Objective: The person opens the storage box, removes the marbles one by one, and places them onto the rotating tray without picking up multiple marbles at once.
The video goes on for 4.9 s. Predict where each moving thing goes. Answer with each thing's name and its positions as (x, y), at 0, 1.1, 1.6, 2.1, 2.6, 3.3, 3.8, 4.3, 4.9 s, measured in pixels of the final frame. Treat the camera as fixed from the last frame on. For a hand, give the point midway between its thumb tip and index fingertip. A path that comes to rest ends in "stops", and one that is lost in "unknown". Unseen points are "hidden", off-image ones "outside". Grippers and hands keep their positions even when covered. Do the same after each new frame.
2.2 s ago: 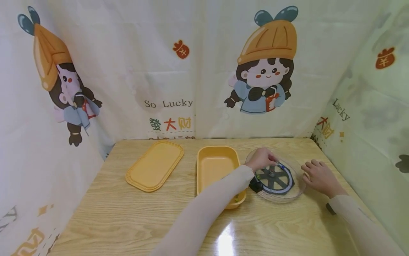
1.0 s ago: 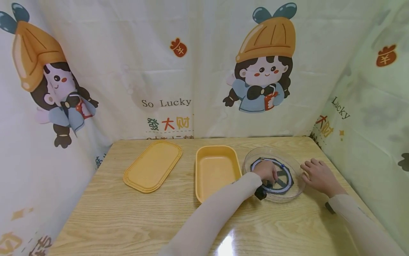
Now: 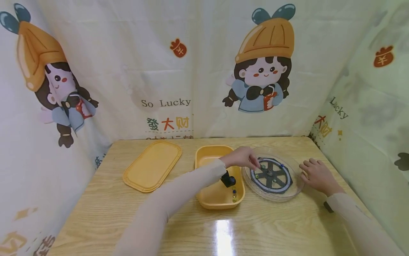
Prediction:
pale green glass marble: hidden (234, 189) (234, 189) (234, 189) (235, 189) (234, 190) (233, 188) (239, 174) (254, 166)
left hand: (259, 170) (238, 186) (236, 188) (236, 191) (235, 192) (234, 194) (233, 190) (239, 178) (255, 169)

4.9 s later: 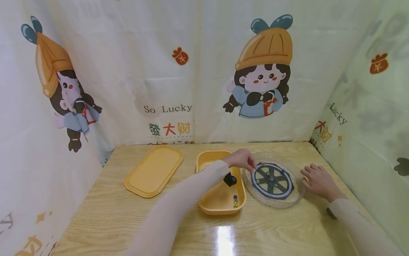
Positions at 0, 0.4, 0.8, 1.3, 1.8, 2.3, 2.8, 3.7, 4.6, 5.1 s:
pale green glass marble: (254, 170) (260, 165) (260, 166) (262, 171) (261, 173) (262, 172) (267, 172) stops
left hand: (256, 173) (261, 167) (261, 168) (262, 173) (261, 175) (261, 173) (264, 169) (243, 188) (237, 197) (236, 198)

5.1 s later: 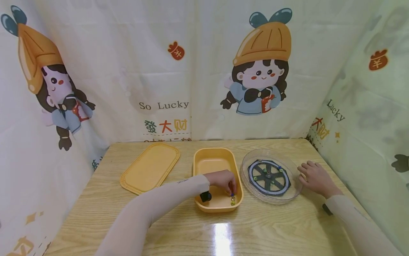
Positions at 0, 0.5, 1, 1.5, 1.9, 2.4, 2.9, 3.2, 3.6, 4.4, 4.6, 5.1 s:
blue glass marble: (233, 194) (232, 194) (231, 195) (231, 190) (232, 178) (244, 165) (255, 160) (256, 160) (255, 162) (257, 167) (254, 168) (253, 168)
left hand: (234, 197) (233, 198) (232, 199) (232, 193) (233, 182) (246, 168) (257, 161) (257, 163) (257, 164) (260, 169) (256, 170) (256, 171)

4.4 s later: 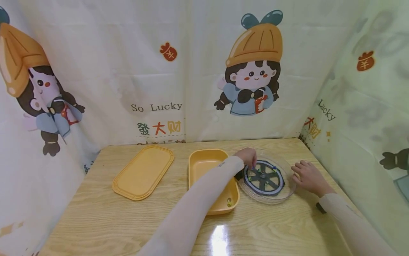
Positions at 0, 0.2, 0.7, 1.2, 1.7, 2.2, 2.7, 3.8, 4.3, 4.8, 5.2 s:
clear yellow glass marble: (229, 200) (229, 200) (229, 200) (229, 200) (229, 200) (229, 200) (229, 200) (226, 199) (226, 194) (232, 182) (244, 172)
left hand: (254, 170) (251, 171) (250, 171) (254, 164) (241, 177) (230, 195) (230, 202) (228, 203) (228, 198) (233, 185) (245, 175)

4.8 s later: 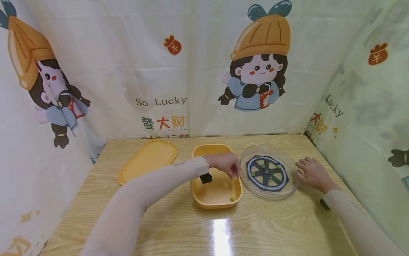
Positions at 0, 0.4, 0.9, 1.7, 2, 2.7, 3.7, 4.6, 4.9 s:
clear yellow glass marble: (235, 178) (248, 168) (261, 168) (267, 179) (267, 180) hidden hidden hidden hidden
left hand: (236, 181) (249, 171) (263, 170) (266, 182) (266, 183) (265, 177) (234, 196) (228, 205) (227, 201)

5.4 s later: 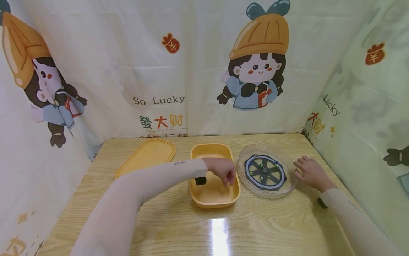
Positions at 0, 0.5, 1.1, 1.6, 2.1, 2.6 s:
yellow-green glass marble: (229, 183) (244, 165) (263, 164) (263, 169) (262, 172) (261, 172)
left hand: (229, 189) (247, 169) (265, 165) (264, 171) (262, 174) (261, 173)

